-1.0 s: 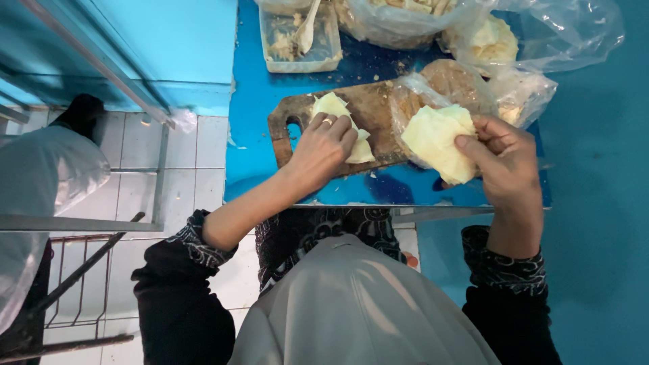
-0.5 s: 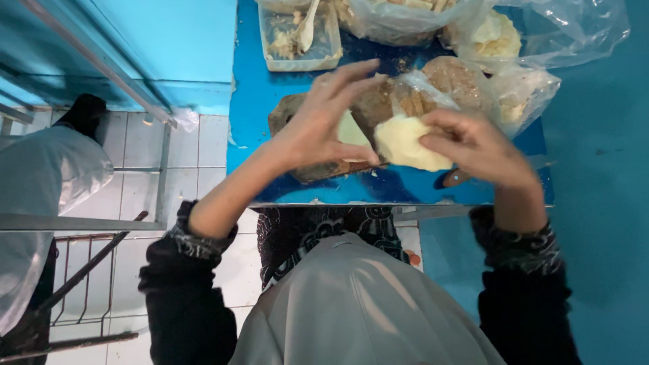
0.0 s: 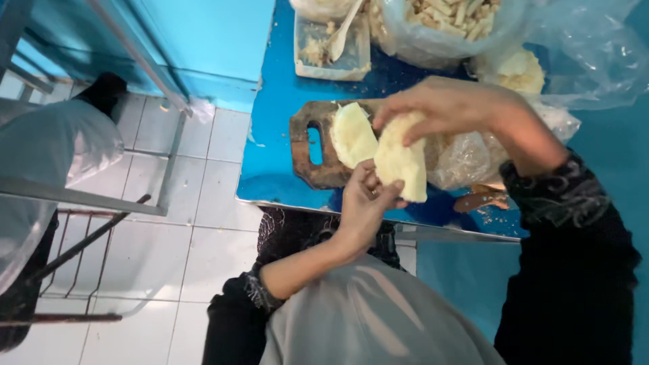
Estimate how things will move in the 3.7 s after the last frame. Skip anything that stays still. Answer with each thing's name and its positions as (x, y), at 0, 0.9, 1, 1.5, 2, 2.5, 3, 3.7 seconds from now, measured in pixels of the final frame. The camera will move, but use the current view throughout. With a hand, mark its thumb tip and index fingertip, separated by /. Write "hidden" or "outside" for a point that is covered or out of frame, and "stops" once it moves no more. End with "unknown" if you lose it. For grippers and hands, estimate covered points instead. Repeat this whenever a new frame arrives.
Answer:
pale yellow wrapper sheet: (401, 158) (362, 148) (361, 148) (368, 168) (370, 139) (362, 142) (365, 137) (372, 137)
left hand: (397, 184)/(386, 162) (360, 193)/(343, 169) (349, 190)/(332, 164) (365, 168)/(314, 98) (354, 141)/(353, 102) (349, 139)/(343, 111) (341, 152)/(348, 142) (361, 159)/(359, 132)
right hand: (397, 144)/(373, 124) (352, 141)/(341, 116) (353, 141)/(342, 115) (360, 155)/(348, 130) (390, 134)/(387, 98) (381, 137)/(386, 124) (386, 158)/(378, 141) (392, 139)/(389, 129)

